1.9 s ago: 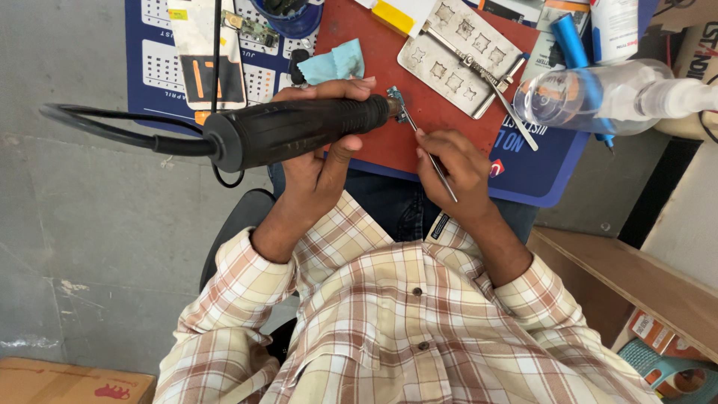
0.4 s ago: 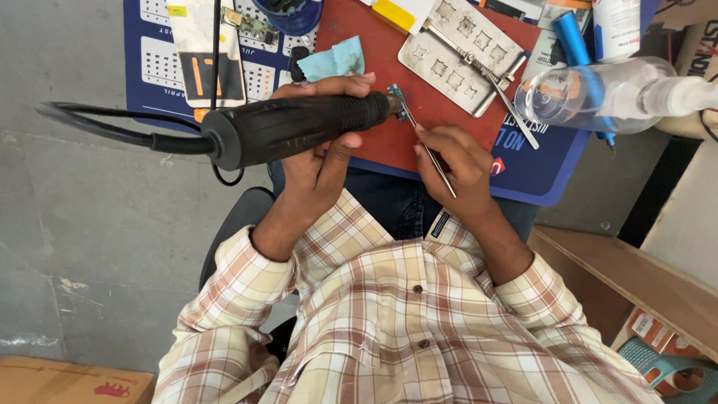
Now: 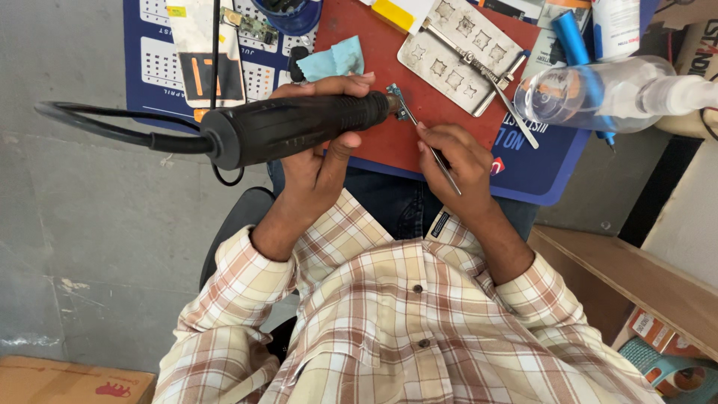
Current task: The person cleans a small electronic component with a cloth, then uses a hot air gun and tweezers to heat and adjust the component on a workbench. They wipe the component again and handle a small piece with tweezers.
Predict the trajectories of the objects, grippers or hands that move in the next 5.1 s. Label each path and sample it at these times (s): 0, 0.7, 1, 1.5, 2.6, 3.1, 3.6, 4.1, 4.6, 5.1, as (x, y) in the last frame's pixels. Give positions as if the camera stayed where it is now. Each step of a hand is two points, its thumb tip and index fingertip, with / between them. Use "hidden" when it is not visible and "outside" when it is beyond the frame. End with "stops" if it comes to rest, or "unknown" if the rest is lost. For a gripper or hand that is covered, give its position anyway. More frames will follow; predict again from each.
black hot air gun: (292, 127) (292, 127) (292, 127) (291, 126) (298, 113) (293, 107) (291, 107) (288, 115) stops
metal tweezers: (431, 150) (432, 147) (425, 148) (440, 142) hidden hidden hidden (476, 175) (446, 165) (446, 162)
left hand: (359, 141)/(320, 89) (359, 142)/(321, 90) (359, 142)/(321, 89) (359, 140)/(321, 90) (360, 126)/(326, 76) (354, 121)/(316, 74) (353, 123)/(317, 73) (353, 124)/(313, 74) (353, 127)/(313, 79) (358, 128)/(318, 79)

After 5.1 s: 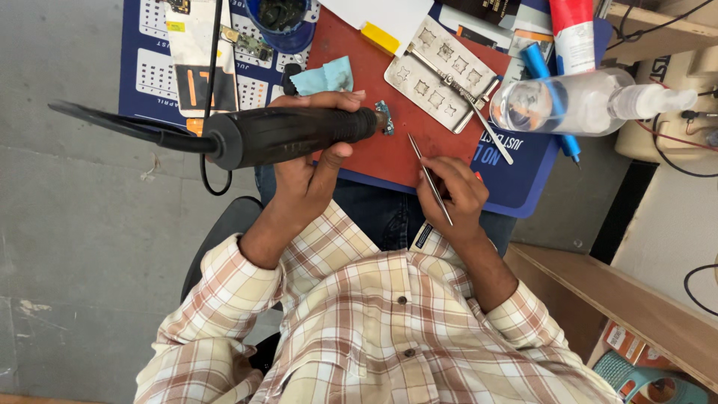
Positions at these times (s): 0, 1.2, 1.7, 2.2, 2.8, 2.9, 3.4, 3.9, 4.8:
metal tweezers: (431, 181) (436, 182) (432, 182) (422, 186) (426, 185) (432, 184) (431, 183) (412, 169) (414, 166)
right hand: (424, 172)/(426, 159) (428, 168)/(430, 166) (425, 167)/(427, 165) (413, 181)/(422, 171) (420, 176)/(423, 172) (422, 174)/(425, 171) (422, 171)/(428, 168) (403, 157)/(406, 151) (406, 157)/(412, 157)

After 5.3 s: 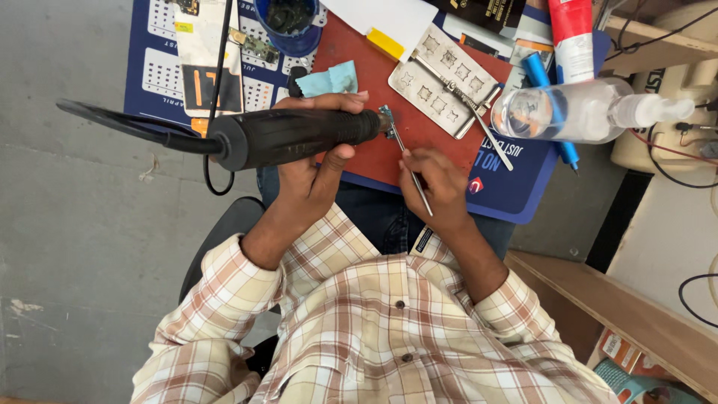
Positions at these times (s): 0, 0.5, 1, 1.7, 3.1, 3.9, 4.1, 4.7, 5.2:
right hand: (405, 162)/(410, 162) (405, 161)/(411, 161) (412, 152)/(416, 152) (402, 159)/(408, 154) (403, 155)/(408, 149) (412, 151)/(418, 149) stops

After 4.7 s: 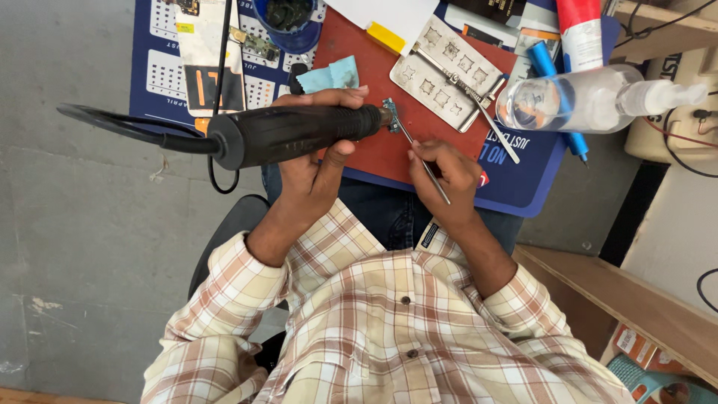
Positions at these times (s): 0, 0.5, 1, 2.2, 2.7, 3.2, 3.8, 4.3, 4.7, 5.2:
left hand: (354, 146)/(319, 103) (355, 146)/(321, 98) (356, 146)/(321, 100) (356, 143)/(321, 101) (354, 143)/(321, 95) (356, 143)/(321, 97) (358, 145)/(321, 97) (357, 144)/(322, 97) (358, 141)/(322, 88) (357, 144)/(322, 96)

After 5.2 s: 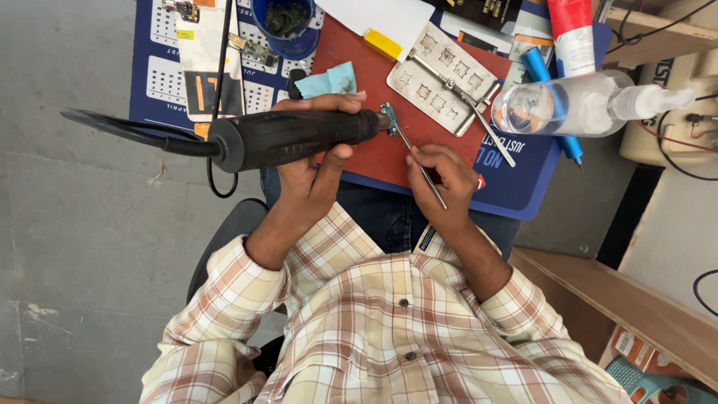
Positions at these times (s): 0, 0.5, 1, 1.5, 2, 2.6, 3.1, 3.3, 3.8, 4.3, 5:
metal tweezers: (421, 167) (428, 162) (432, 159) (425, 164) (435, 155) (426, 161) (424, 162) (428, 161) (428, 158) stops

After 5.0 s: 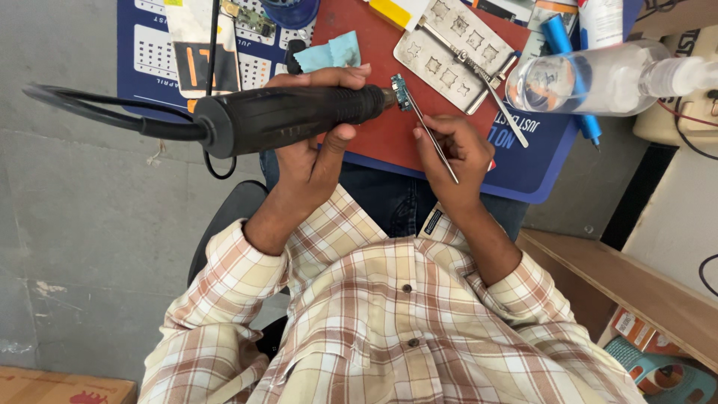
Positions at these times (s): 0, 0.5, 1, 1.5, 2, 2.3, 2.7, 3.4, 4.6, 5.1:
black hot air gun: (287, 116) (288, 118) (287, 117) (285, 116) (285, 114) (287, 112) (283, 117) (285, 118) hidden outside
metal tweezers: (432, 138) (441, 135) (447, 131) (444, 149) (467, 147) (519, 151) (465, 132) (489, 146) (462, 157) (454, 177)
right hand: (420, 129)/(425, 121) (427, 126)/(430, 120) (435, 124)/(438, 118) (436, 143)/(443, 135) (457, 141)/(466, 133) (482, 135)/(485, 132) (453, 148)/(464, 129) (468, 146)/(478, 141) (453, 161)/(464, 159) (444, 176)/(456, 174)

